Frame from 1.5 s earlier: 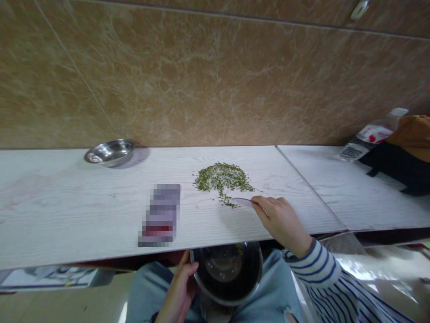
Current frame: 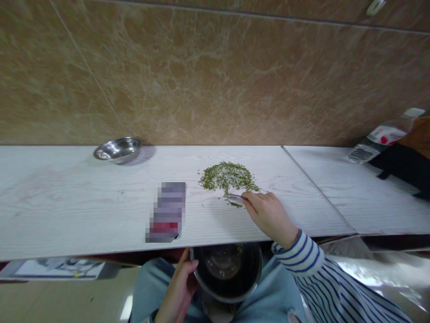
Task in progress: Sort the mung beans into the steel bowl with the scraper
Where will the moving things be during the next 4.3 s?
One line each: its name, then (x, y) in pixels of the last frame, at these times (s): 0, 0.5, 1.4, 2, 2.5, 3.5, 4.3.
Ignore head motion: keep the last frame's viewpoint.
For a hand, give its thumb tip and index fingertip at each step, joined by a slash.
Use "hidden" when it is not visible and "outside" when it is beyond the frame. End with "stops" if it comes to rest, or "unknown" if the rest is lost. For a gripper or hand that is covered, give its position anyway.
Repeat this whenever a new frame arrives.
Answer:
clear plastic scraper: (236, 198) (239, 198) (236, 194) (228, 197) (232, 206) (231, 213) (228, 248)
large steel bowl: (226, 270) (226, 270) (223, 269) (221, 268) (223, 269) (224, 276) (222, 281)
left hand: (195, 257)/(196, 240) (194, 258)/(195, 239) (192, 258)/(193, 240) (190, 257)/(191, 239) (193, 258)/(193, 240) (193, 274)/(192, 251) (196, 292)/(195, 262)
right hand: (245, 200)/(242, 199) (249, 200)/(245, 199) (243, 196)/(241, 194) (237, 197)/(234, 196) (242, 204)/(238, 204) (241, 221)/(237, 217) (239, 252)/(232, 247)

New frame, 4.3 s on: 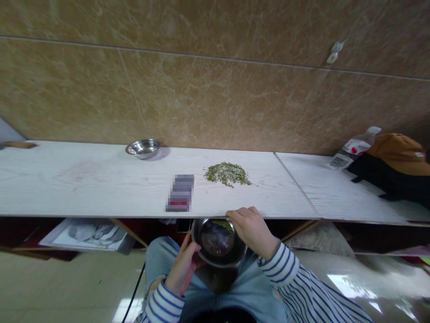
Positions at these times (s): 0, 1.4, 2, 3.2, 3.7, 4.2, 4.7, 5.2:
clear plastic scraper: (224, 216) (264, 197) (231, 180) (229, 174) (215, 174) (223, 173) (229, 168) (235, 174)
left hand: (200, 245)/(199, 229) (196, 240)/(197, 230) (198, 230)/(198, 220) (202, 227)/(200, 220) (200, 231)/(198, 222) (200, 230)/(200, 221) (202, 231)/(200, 222) (203, 233)/(201, 224)
right hand: (231, 218)/(226, 217) (272, 202)/(270, 199) (237, 183)/(235, 183) (235, 172)/(234, 174) (221, 176)/(220, 176) (229, 175)/(227, 176) (235, 168)/(234, 169) (241, 176)/(239, 177)

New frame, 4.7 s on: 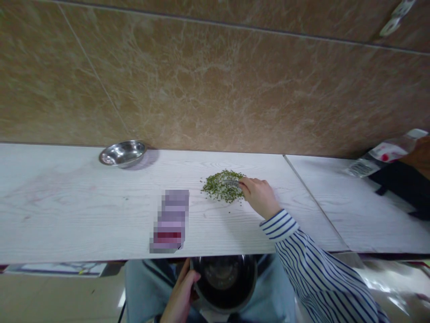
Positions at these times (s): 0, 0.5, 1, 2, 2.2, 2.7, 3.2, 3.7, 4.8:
clear plastic scraper: (233, 183) (240, 192) (244, 199) (264, 213) (262, 215) (258, 212) (255, 214) (252, 212) (248, 215)
right hand: (241, 185)/(239, 185) (248, 195)/(245, 194) (254, 204)/(251, 203) (274, 221)/(270, 219) (272, 223)/(268, 221) (270, 219)/(265, 218) (267, 220)/(263, 219) (263, 219)/(259, 217) (260, 222)/(256, 219)

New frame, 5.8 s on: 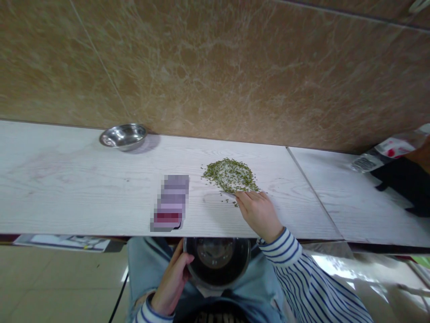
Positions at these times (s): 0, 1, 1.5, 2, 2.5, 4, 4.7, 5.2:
clear plastic scraper: (230, 193) (248, 202) (235, 209) (229, 229) (230, 239) (238, 179) (242, 184) (240, 190)
large steel bowl: (217, 259) (229, 263) (230, 265) (226, 264) (224, 266) (227, 259) stops
left hand: (192, 255)/(191, 235) (204, 255)/(204, 236) (205, 260)/(207, 238) (200, 262)/(202, 239) (199, 266)/(200, 241) (203, 250)/(202, 234) (204, 252)/(203, 235) (204, 254)/(203, 235)
right hand: (239, 199)/(236, 198) (260, 209)/(256, 206) (247, 219)/(242, 215) (243, 237)/(236, 232) (245, 247)/(237, 241) (247, 181)/(245, 179) (252, 189)/(248, 187) (251, 196)/(247, 193)

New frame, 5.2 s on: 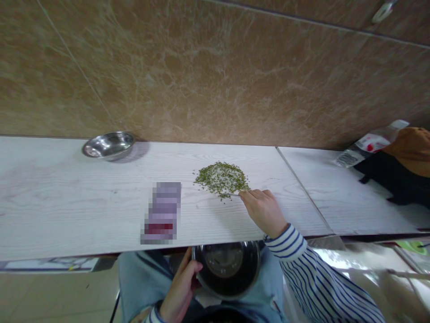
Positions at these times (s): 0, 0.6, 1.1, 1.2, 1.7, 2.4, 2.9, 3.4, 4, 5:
clear plastic scraper: (233, 193) (243, 192) (244, 197) (244, 197) (245, 198) (237, 198) (238, 200) (236, 202) stops
right hand: (244, 199)/(240, 196) (254, 198)/(250, 195) (256, 202)/(252, 199) (256, 202)/(252, 200) (256, 202)/(252, 199) (249, 202)/(245, 200) (249, 204)/(245, 201) (248, 206)/(243, 203) stops

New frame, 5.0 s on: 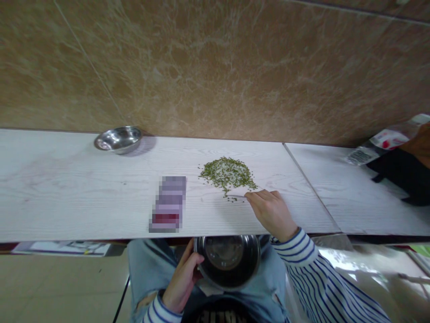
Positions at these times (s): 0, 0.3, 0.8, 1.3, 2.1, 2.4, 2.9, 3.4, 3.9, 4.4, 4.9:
clear plastic scraper: (239, 196) (237, 196) (236, 193) (232, 195) (239, 199) (241, 199) (224, 216) (225, 237) (238, 210) (226, 182) (231, 171)
left hand: (202, 255)/(201, 234) (202, 255)/(202, 235) (201, 254)/(201, 235) (199, 256)/(199, 235) (202, 254)/(202, 234) (205, 256)/(204, 235) (201, 257)/(201, 236) (201, 260)/(201, 235) (199, 257)/(200, 236) (200, 249)/(200, 234) (200, 247)/(200, 233)
right hand: (251, 200)/(246, 197) (249, 199)/(244, 197) (247, 197)/(242, 194) (243, 198)/(240, 196) (252, 202)/(248, 199) (252, 206)/(248, 202) (237, 223)/(231, 219) (240, 243)/(231, 238) (251, 216)/(244, 210) (236, 183)/(233, 181) (239, 172)/(236, 170)

